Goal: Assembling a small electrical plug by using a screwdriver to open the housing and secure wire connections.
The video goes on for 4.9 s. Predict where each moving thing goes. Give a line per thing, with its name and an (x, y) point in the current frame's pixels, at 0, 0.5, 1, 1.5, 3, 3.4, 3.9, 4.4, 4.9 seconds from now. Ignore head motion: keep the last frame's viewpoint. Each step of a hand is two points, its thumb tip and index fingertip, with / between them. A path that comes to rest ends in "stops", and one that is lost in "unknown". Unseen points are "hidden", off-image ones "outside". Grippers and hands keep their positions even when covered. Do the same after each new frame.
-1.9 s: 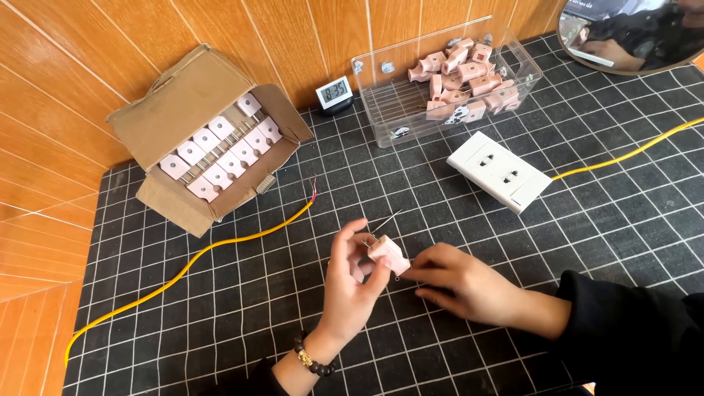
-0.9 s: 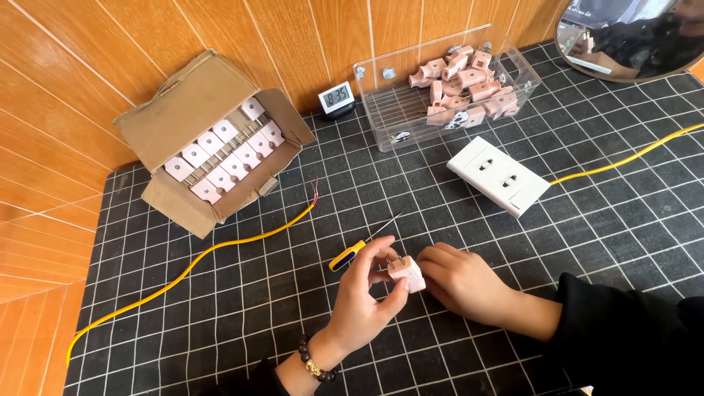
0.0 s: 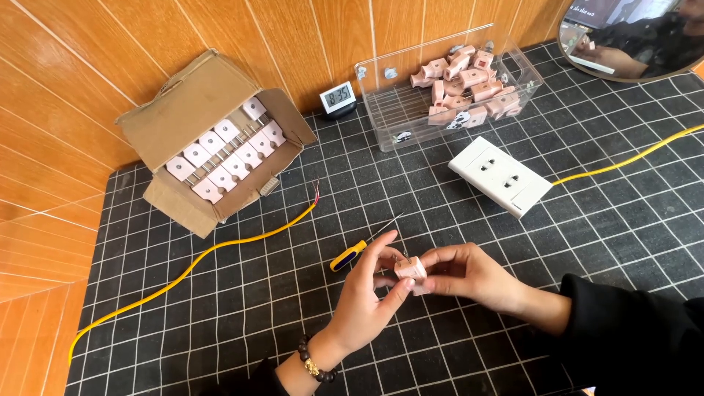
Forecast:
pink two-pin plug: (411, 271) (435, 235) (444, 222) stops
yellow-handled screwdriver: (360, 246) (365, 244) (383, 253) (388, 265) stops
left hand: (410, 283)/(397, 235) (357, 266)/(363, 236) (377, 267)/(378, 255) (377, 271)/(383, 263) (383, 271)/(382, 251) (383, 269)/(380, 250) (384, 269)/(387, 257) (382, 270)/(378, 254) (385, 271)/(384, 258)
right hand: (424, 286)/(409, 274) (437, 253)/(431, 237) (446, 239)/(443, 225) (447, 238)/(447, 225) (443, 243)/(447, 228) stops

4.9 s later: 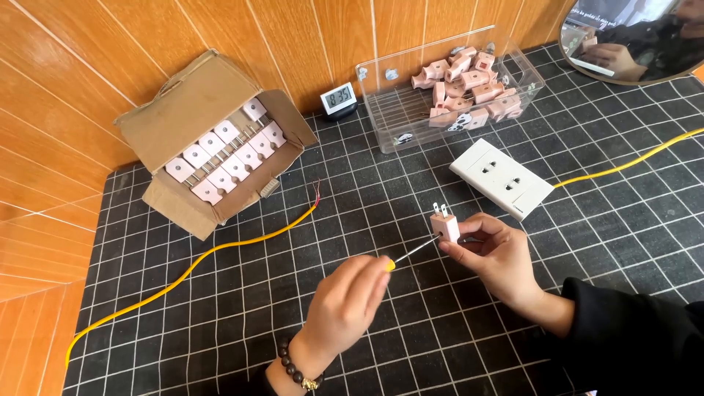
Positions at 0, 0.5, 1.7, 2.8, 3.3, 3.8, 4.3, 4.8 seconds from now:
yellow-handled screwdriver: (391, 265) (393, 265) (386, 263) (391, 271) (387, 265) (398, 278) (396, 278) (399, 271)
left hand: (387, 275)/(385, 262) (391, 275)/(394, 262) (385, 267)/(391, 258) (392, 278)/(401, 275) (391, 275)/(393, 261) (397, 282)/(417, 291) (401, 283)/(415, 278) (398, 288)/(407, 264)

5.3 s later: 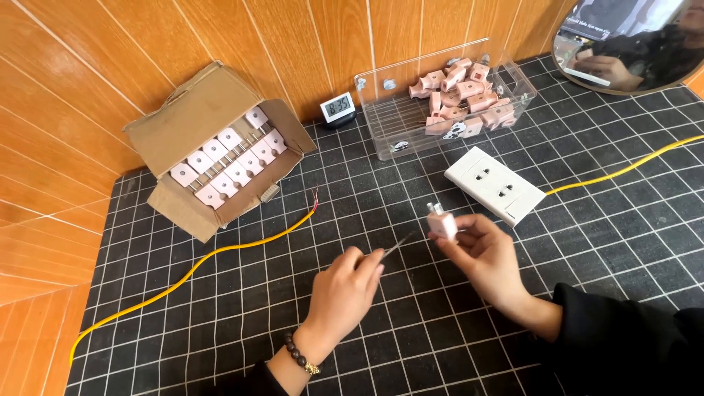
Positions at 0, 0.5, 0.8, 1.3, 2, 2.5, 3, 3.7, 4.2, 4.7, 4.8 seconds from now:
pink two-pin plug: (442, 224) (416, 279) (387, 262) (258, 150) (247, 133) (240, 122) (243, 124) stops
left hand: (380, 268)/(381, 252) (415, 295)/(411, 268) (392, 278)/(384, 257) (254, 168)/(259, 158) (246, 143)/(254, 138) (252, 145)/(254, 140) (242, 151)/(246, 140) (245, 136)/(230, 139) (244, 135)/(239, 136) stops
right hand: (440, 245)/(447, 229) (423, 296)/(417, 273) (422, 305)/(407, 272) (421, 303)/(413, 300) (419, 309)/(410, 306) stops

